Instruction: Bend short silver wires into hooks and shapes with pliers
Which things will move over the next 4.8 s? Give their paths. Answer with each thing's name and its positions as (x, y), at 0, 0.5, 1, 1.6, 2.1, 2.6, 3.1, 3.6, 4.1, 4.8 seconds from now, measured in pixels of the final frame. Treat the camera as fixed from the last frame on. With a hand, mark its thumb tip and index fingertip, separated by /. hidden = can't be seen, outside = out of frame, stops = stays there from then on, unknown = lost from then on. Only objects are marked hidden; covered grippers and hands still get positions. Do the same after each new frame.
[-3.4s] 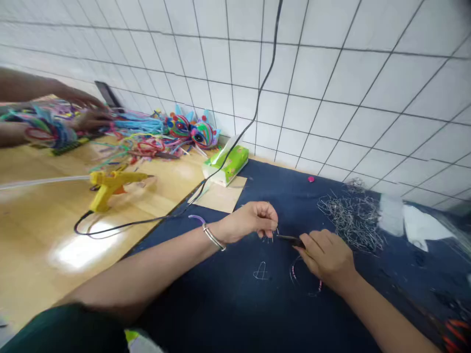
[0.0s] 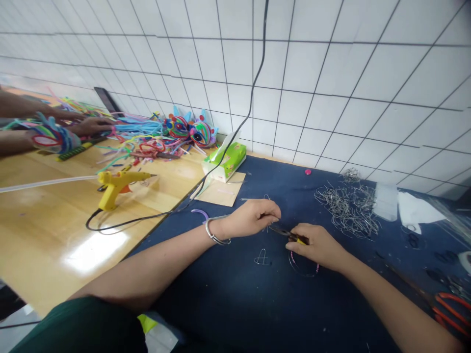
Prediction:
yellow-handled pliers: (292, 236) (301, 221) (298, 226) (297, 225) (296, 229) (293, 229) (291, 232) stops
bent silver wire: (271, 227) (268, 210) hidden hidden hidden hidden hidden hidden hidden hidden
bent silver wire: (262, 255) (262, 255) (262, 255) (260, 259) (269, 227) (271, 225) (271, 230) (269, 233) (272, 227) (270, 226)
left hand: (275, 218)/(279, 220) (263, 213)/(268, 214) (264, 216)/(265, 218) (265, 254)/(264, 256) (269, 225)/(273, 227) (274, 221)/(276, 220) (272, 225)/(277, 223) (273, 227)/(277, 225) (273, 220)/(276, 221) (271, 216)/(275, 219)
right hand: (290, 246)/(293, 243) (300, 229)/(303, 226) (296, 232)/(298, 227) (296, 231)/(299, 226) (297, 235)/(297, 229) (299, 235)/(297, 227) (299, 237)/(296, 229) (299, 239)/(294, 231) (296, 240)/(295, 235) (292, 239)/(293, 234)

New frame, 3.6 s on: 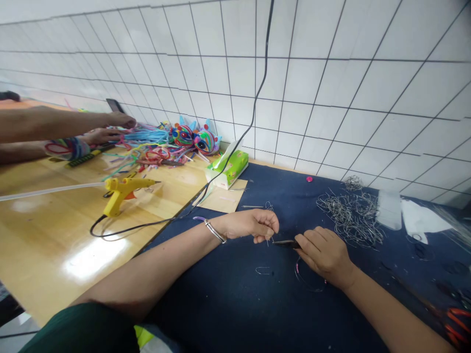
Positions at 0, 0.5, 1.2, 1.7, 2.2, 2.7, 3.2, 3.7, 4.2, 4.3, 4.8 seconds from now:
bent silver wire: (270, 241) (273, 235) (271, 234) (274, 234) (275, 236) (275, 234) (276, 234) (272, 230) (269, 234) (268, 234) hidden
left hand: (274, 235)/(278, 233) (275, 228)/(278, 229) (272, 224)/(277, 227) (277, 227)/(277, 225) (279, 230)/(279, 227) (279, 227)/(278, 223) (278, 227)/(280, 229) (273, 221)/(277, 220) (265, 236)/(272, 236) (265, 236)/(271, 239) (265, 244)/(265, 249)

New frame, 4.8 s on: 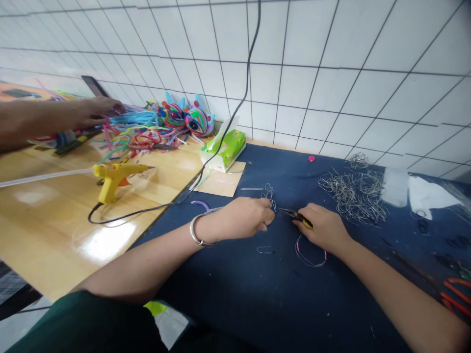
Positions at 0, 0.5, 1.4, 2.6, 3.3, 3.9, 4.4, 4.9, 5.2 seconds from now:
U-shaped silver wire: (264, 250) (275, 247) (277, 216) (272, 219) (277, 216) (274, 215) (277, 214) stops
left hand: (265, 225)/(266, 230) (272, 246)/(273, 248) (279, 213)/(279, 210) (276, 213)/(276, 205) (278, 212)/(278, 213) (278, 208)/(276, 210) (281, 205)/(277, 208) (283, 207)/(279, 211) (283, 209)/(279, 213)

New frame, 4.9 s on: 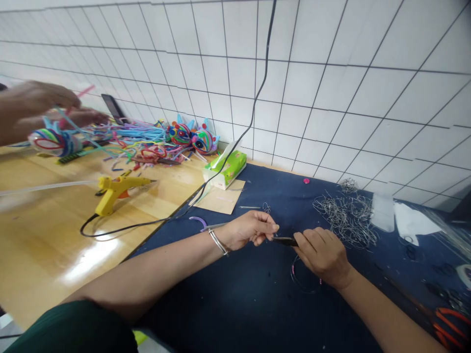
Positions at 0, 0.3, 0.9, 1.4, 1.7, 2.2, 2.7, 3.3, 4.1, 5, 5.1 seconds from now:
yellow-handled pliers: (290, 241) (290, 243) (290, 244) (288, 243) (288, 246) (288, 247) (294, 235) (300, 231) stops
U-shaped silver wire: (275, 236) (276, 237) (276, 238) (271, 235) (271, 236) (271, 238) (266, 225) (268, 233) (271, 243) stops
left hand: (279, 227)/(275, 231) (280, 229)/(275, 233) (280, 231)/(275, 234) (277, 227)/(274, 231) (275, 229)/(275, 233) (274, 230)/(276, 234) (267, 221)/(269, 222) (275, 240)/(279, 241) (227, 231)/(230, 225) unknown
right hand: (299, 245)/(297, 237) (300, 245)/(296, 237) (300, 245)/(295, 238) (291, 248)/(292, 245) (288, 252)/(292, 251) (289, 253)/(294, 253) (293, 239)/(295, 236) (296, 235)/(298, 234) (293, 236)/(296, 233) (297, 239)/(299, 237) (298, 238)/(299, 236)

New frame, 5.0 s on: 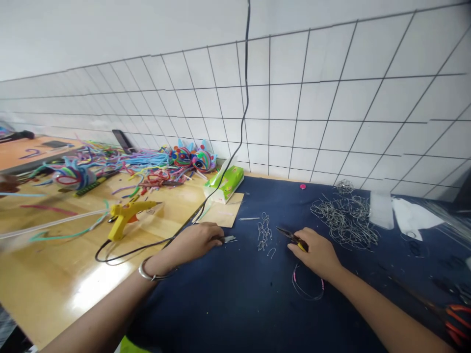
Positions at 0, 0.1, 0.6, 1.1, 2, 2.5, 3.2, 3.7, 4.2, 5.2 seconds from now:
straight silver wire: (249, 219) (249, 219) hidden hidden hidden hidden (268, 218) stops

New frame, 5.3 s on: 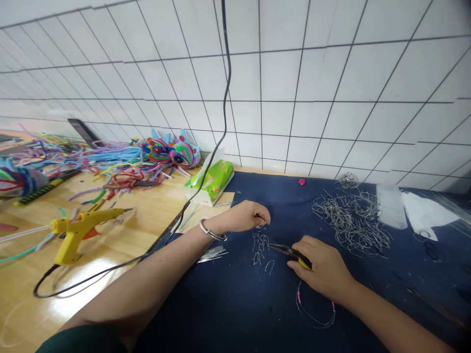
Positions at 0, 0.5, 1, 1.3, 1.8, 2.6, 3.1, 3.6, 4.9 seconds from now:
straight silver wire: (263, 225) (260, 224) (261, 226) (260, 223) (258, 214) (259, 218) (259, 215) (267, 230) (256, 234)
left hand: (262, 222)/(270, 226) (262, 220)/(264, 224) (261, 225)/(263, 227) (262, 220)/(262, 222) (256, 211)/(257, 210) (257, 216)/(260, 220) (255, 209)/(258, 212) (265, 223)/(267, 223) (254, 232)/(255, 233)

